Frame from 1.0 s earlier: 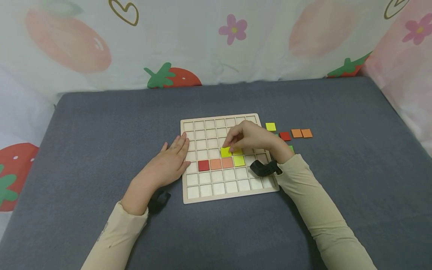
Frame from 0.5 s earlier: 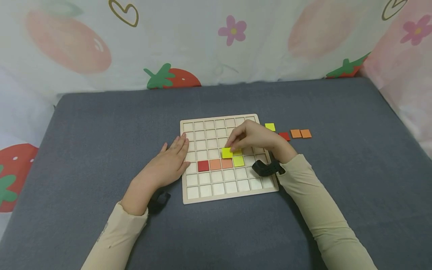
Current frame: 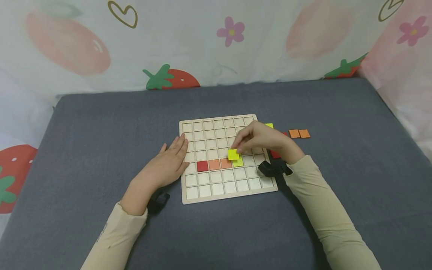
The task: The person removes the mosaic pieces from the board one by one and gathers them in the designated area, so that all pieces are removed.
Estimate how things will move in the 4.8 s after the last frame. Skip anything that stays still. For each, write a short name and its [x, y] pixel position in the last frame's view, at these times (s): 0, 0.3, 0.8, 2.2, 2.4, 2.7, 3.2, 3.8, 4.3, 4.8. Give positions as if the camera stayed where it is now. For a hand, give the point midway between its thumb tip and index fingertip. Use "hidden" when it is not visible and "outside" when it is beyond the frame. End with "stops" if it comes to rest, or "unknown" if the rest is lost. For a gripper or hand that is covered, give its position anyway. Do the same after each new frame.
yellow square tile: [233, 154] [239, 155] [247, 155] [266, 155] [267, 155] [272, 154] [278, 153] [285, 152] [289, 151] [294, 150]
right hand: [232, 150] [237, 150] [245, 150] [263, 150] [264, 150] [268, 150] [274, 149] [280, 147] [284, 146] [288, 145]

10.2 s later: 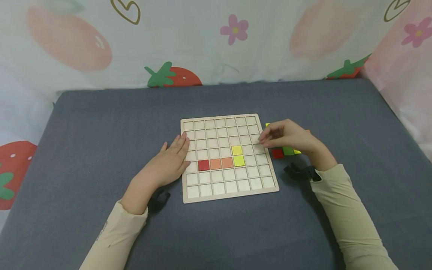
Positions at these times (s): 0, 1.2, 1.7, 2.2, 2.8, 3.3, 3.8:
right hand: [256, 144] [239, 148] [237, 149] [236, 151] [236, 149] stops

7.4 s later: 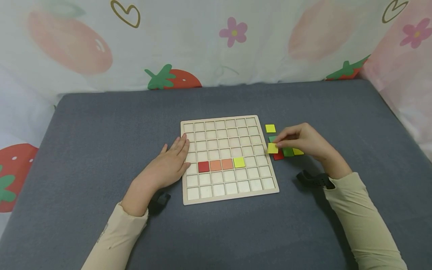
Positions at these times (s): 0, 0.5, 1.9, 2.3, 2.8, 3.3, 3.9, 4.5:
yellow square tile: [273, 149] [277, 148] [292, 146] [298, 145] [304, 145] [309, 147] stops
right hand: [268, 144] [272, 143] [286, 141] [292, 140] [298, 140] [301, 142] stops

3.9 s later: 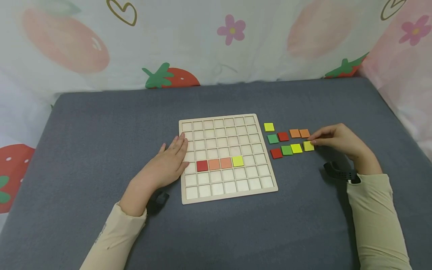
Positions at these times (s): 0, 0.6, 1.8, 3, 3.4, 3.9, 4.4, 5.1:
right hand: [301, 141] [301, 141] [301, 140] [271, 143] [255, 147] [241, 151] [228, 153] [211, 158]

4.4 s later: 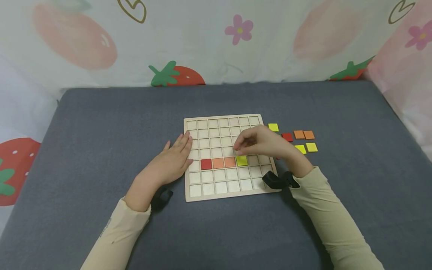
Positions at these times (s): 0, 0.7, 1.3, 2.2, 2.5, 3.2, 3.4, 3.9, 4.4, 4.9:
right hand: [233, 152] [215, 156] [207, 159] [206, 162] [206, 162] [206, 161] [205, 160] [206, 159] [206, 157] [209, 156]

